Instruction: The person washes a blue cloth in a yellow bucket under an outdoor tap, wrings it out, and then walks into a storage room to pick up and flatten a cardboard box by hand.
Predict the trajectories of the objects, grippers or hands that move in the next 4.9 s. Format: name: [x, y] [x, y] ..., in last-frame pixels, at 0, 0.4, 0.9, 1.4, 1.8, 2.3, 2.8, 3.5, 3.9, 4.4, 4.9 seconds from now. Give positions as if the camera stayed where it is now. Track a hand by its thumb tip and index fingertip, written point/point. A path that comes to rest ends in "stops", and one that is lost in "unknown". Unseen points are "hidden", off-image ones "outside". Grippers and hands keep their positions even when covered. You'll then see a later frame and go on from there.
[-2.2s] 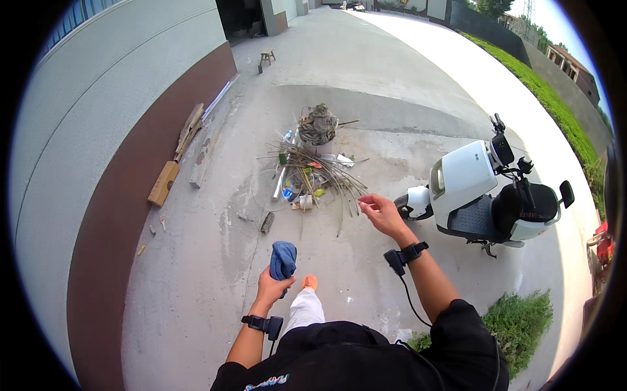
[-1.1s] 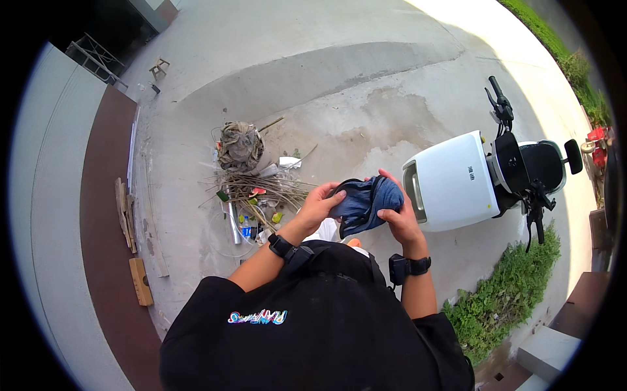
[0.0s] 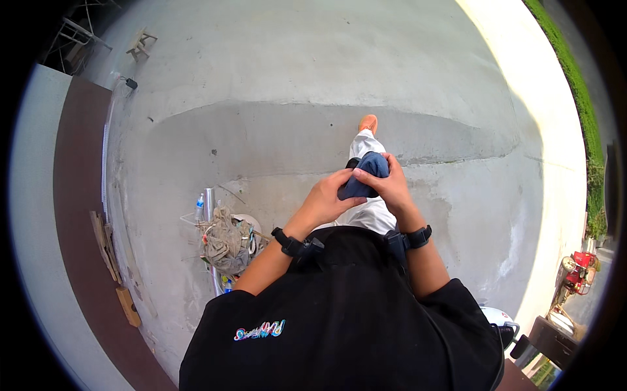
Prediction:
blue cloth: [364, 176] [390, 23] outside outside outside outside outside hidden hidden hidden hidden
left hand: [365, 201]/[359, 173] [390, 26]/[381, 26] outside outside outside outside outside unknown
right hand: [357, 171]/[371, 159] [394, 19]/[398, 25] outside outside outside outside outside unknown

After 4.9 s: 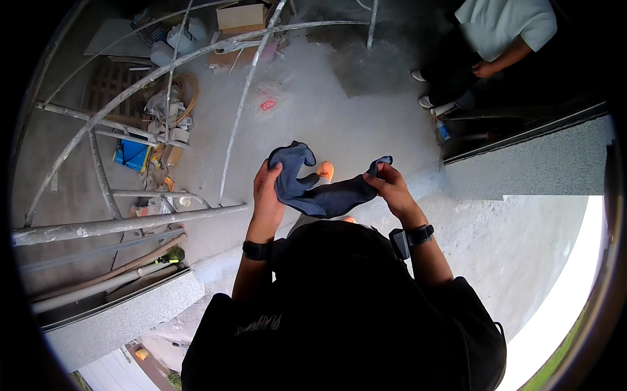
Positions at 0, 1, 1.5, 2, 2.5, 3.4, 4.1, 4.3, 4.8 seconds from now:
blue cloth: [323, 193] [398, 11] outside outside outside outside outside stops
left hand: [279, 162]/[285, 154] [399, 6]/[401, 10] outside outside outside outside outside stops
right hand: [367, 175]/[371, 174] [410, 28]/[400, 32] [403, 3]/[394, 4] outside outside outside outside stops

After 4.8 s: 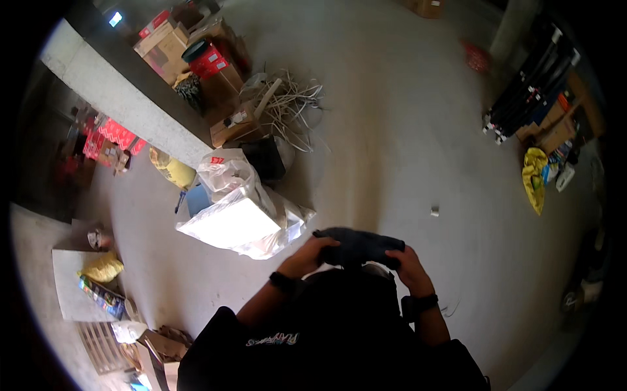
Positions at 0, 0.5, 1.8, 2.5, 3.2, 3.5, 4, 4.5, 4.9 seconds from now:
blue cloth: [359, 246] [364, 81] outside outside outside outside outside outside outside
left hand: [334, 241]/[339, 235] [338, 68]/[341, 69] outside outside outside outside outside outside outside
right hand: [389, 251]/[384, 242] [409, 75]/[401, 75] outside outside outside outside outside outside outside

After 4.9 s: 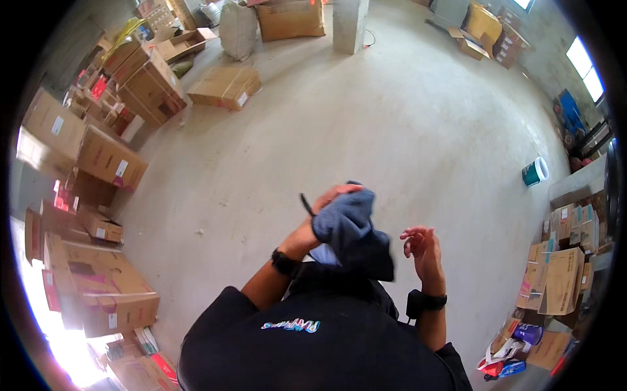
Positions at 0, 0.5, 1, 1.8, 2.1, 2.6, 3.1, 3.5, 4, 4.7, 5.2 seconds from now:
blue cloth: [353, 231] [425, 130] [424, 80] [443, 49] [433, 34] [434, 21] [399, 1] outside outside outside hidden
left hand: [349, 215]/[358, 187] [446, 88]/[444, 79] [430, 45]/[421, 41] [442, 26]/[441, 21] [427, 14]/[426, 11] outside outside outside outside outside outside
right hand: [435, 230]/[409, 236] [449, 138]/[428, 141] [456, 58]/[453, 59] [461, 33]/[458, 32] [450, 16]/[449, 14] [446, 10]/[446, 10] outside outside outside outside outside

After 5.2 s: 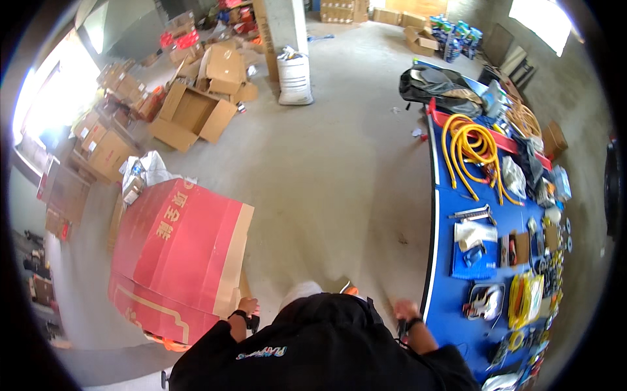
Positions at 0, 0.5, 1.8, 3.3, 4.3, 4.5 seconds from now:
open brown cardboard box with white label: [193, 114] [193, 114] [193, 114] [192, 115] [181, 101] [178, 104]
left hand: [263, 298]/[263, 301] [281, 256]/[280, 259] [228, 67]/[227, 70] [236, 98]/[241, 100] [185, 83]/[191, 84] [183, 78]/[187, 79]
right hand: [400, 311]/[401, 311] [393, 187]/[393, 190] [236, 50]/[236, 53] [198, 94]/[201, 87] [209, 75]/[208, 70] [210, 76]/[207, 72]

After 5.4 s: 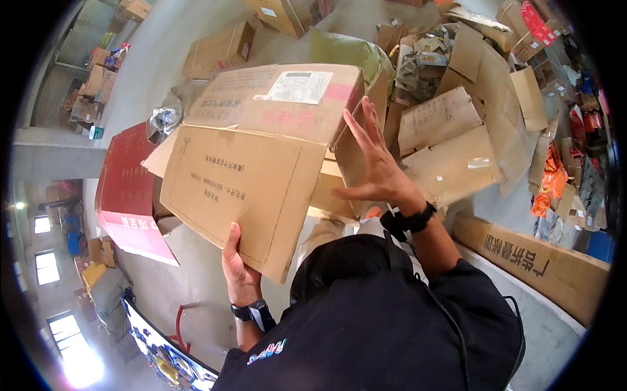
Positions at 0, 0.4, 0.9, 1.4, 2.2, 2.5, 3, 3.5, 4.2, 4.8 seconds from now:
open brown cardboard box with white label: [265, 156] [265, 154] [267, 176] [241, 183] [217, 214] [214, 219] [215, 239] [225, 245] [258, 251] [273, 256]
left hand: [230, 225]/[243, 212] [244, 218]/[250, 204] [248, 242]/[227, 237] [299, 211]/[278, 187] [266, 232]/[259, 208] [257, 246]/[247, 227] [270, 264]/[260, 257] [271, 270]/[268, 272] [291, 298]/[290, 293] [308, 303]/[309, 299]
right hand: [329, 180]/[345, 109] [336, 148]/[344, 116] [322, 196]/[317, 173] [296, 209]/[289, 186] [264, 214]/[255, 197] [265, 215]/[250, 198] [277, 235]/[252, 220] [277, 254]/[256, 229] [312, 271]/[311, 248] [273, 234]/[267, 226]

